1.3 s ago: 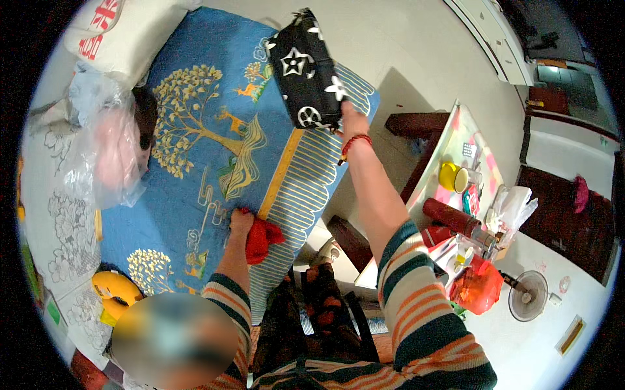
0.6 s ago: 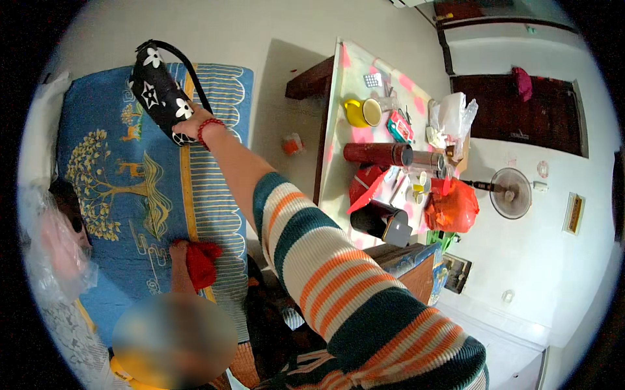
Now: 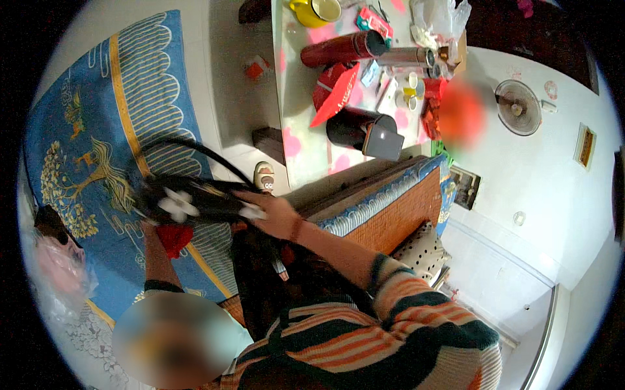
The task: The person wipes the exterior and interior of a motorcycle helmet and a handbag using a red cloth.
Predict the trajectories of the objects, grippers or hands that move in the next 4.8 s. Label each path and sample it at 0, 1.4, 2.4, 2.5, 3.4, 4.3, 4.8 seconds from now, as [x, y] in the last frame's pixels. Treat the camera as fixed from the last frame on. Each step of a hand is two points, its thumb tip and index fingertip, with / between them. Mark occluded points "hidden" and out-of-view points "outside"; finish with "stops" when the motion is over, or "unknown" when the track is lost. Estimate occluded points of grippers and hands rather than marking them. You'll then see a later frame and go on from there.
black handbag with white flower pattern: [198, 200] [212, 227] [179, 203] [183, 208] [197, 257] [184, 253] [194, 257]
red cloth: [174, 239] [111, 238] [152, 210] [165, 219] [192, 262] [191, 244] [196, 248]
left hand: [157, 207]/[152, 207] [89, 260]/[80, 240] [175, 235]/[135, 234] [176, 235]/[147, 232] [193, 273]/[178, 263] [184, 268]/[170, 261] [192, 271]/[176, 262]
right hand: [246, 217]/[235, 193] [255, 225]/[235, 210] [156, 227]/[144, 199] [166, 224]/[157, 202] [212, 277]/[204, 275] [200, 266]/[186, 256] [203, 256]/[196, 248]

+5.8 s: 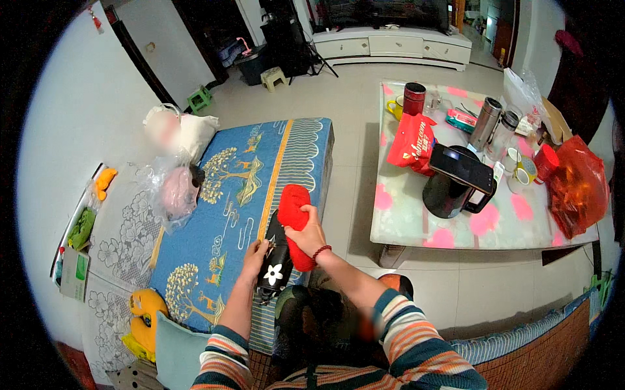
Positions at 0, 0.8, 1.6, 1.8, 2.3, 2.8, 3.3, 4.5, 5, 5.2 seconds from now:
black handbag with white flower pattern: [278, 253] [243, 244] [265, 250] [268, 249] [269, 256] [261, 240] [265, 244] stops
red cloth: [296, 220] [243, 222] [282, 210] [302, 201] [299, 193] [243, 248] [306, 238] [309, 248] stops
left hand: [266, 240]/[264, 241] [230, 250]/[242, 245] [248, 249]/[234, 237] [250, 247]/[235, 243] [249, 258]/[243, 256] [248, 251]/[243, 236] [256, 251]/[238, 229] stops
right hand: [286, 227]/[302, 208] [259, 248]/[252, 223] [286, 225]/[287, 204] [298, 208]/[308, 190] [306, 212]/[304, 203] [269, 261]/[259, 252] [312, 260]/[306, 241] [304, 259]/[305, 241] stops

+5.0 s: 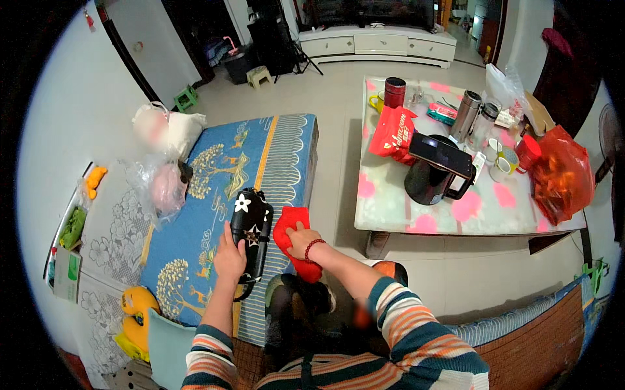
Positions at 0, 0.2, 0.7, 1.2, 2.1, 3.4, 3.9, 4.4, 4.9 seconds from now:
black handbag with white flower pattern: [250, 236] [248, 237] [245, 237] [245, 237] [240, 240] [227, 263] [227, 264] [230, 258] [235, 254]
red cloth: [295, 239] [295, 238] [295, 239] [294, 241] [235, 253] [249, 228] [268, 233] [244, 209] [271, 200]
left hand: [241, 242]/[225, 223] [240, 241]/[223, 222] [232, 234]/[227, 228] [228, 233]/[231, 235] [229, 246]/[229, 240] [236, 270]/[226, 248] [232, 264]/[218, 254] [239, 239]/[232, 239] [238, 234]/[234, 241]
right hand: [290, 251]/[290, 233] [289, 249]/[289, 231] [289, 250]/[292, 233] [287, 246]/[291, 229] [238, 274]/[229, 258] [254, 235]/[247, 222] [278, 237]/[275, 226] [251, 239]/[247, 218] [274, 207]/[274, 191]

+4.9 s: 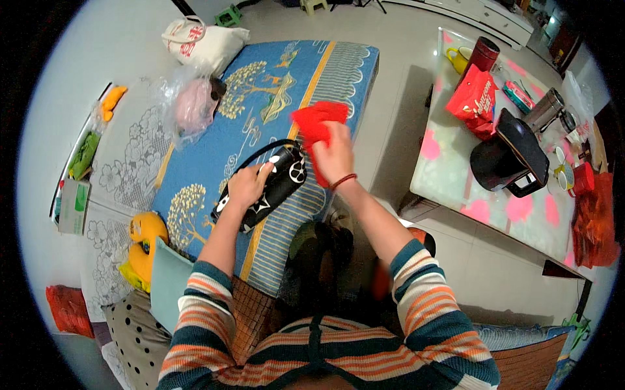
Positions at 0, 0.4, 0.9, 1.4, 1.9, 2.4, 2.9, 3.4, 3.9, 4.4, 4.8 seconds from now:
black handbag with white flower pattern: [264, 187] [264, 186] [265, 184] [272, 211] [272, 213] [252, 174] [258, 184] [261, 184] [261, 183] [263, 183] [252, 196]
red cloth: [320, 132] [347, 148] [344, 150] [332, 161] [297, 176] [282, 192] [314, 160] [263, 159] [335, 117] [340, 142] [328, 147]
left hand: [271, 165]/[265, 171] [269, 160]/[264, 166] [266, 156]/[264, 167] [282, 211]/[280, 204] [247, 231]/[246, 233] [236, 168]/[234, 154] [263, 185]/[247, 154] [270, 182]/[257, 161] [264, 186]/[246, 156] [269, 179]/[245, 159] [232, 185]/[228, 182]
right hand: [322, 141]/[326, 123] [345, 148]/[350, 135] [346, 153]/[350, 139] [343, 152]/[340, 137] [297, 187]/[294, 171] [273, 197]/[268, 181] [310, 154]/[319, 139] [274, 200]/[259, 180] [329, 138]/[334, 117] [344, 136]/[346, 127] [334, 153]/[331, 143]

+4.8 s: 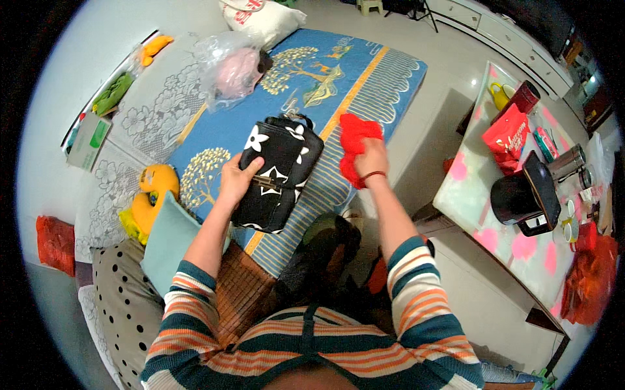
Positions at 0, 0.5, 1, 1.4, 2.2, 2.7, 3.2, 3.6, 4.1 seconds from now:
black handbag with white flower pattern: [275, 175] [286, 177] [279, 176] [279, 176] [287, 177] [260, 162] [257, 166] [257, 165] [266, 163]
red cloth: [357, 146] [331, 170] [323, 173] [275, 191] [403, 164] [311, 149] [381, 84] [306, 96] [392, 118]
left hand: [260, 160]/[256, 157] [277, 146]/[273, 154] [237, 225]/[227, 211] [268, 188]/[259, 175] [279, 193]/[279, 175] [249, 165]/[248, 150] [248, 184]/[241, 170] [251, 183]/[244, 169] [261, 176]/[256, 163]
right hand: [362, 153]/[361, 143] [338, 177]/[332, 163] [335, 182]/[330, 165] [302, 212]/[289, 195] [402, 160]/[409, 147] [319, 181]/[308, 163] [389, 96]/[385, 94] [307, 105]/[304, 104] [385, 137]/[386, 130]

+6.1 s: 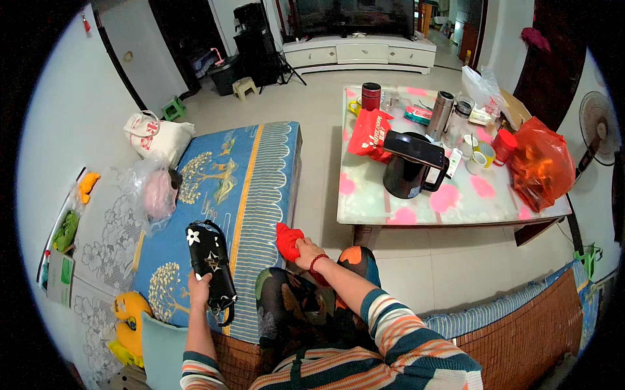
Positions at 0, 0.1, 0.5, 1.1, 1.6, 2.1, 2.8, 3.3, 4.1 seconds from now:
black handbag with white flower pattern: [210, 265] [210, 265] [214, 263] [213, 267] [213, 268] [230, 253] [225, 263] [226, 264] [235, 259]
red cloth: [290, 243] [290, 243] [289, 243] [287, 243] [290, 244] [291, 245] [242, 217] [241, 228] [278, 248]
left hand: [208, 275]/[203, 270] [208, 275]/[204, 269] [211, 262]/[198, 256] [197, 277]/[207, 261] [202, 271]/[204, 259] [233, 244]/[215, 238] [227, 239]/[226, 239] stops
right hand: [299, 259]/[298, 247] [299, 258]/[298, 247] [298, 258]/[297, 246] [295, 260]/[293, 247] [299, 260]/[297, 246] [297, 263]/[295, 249] [248, 246]/[241, 229] [243, 228]/[244, 211] [287, 263]/[287, 248]

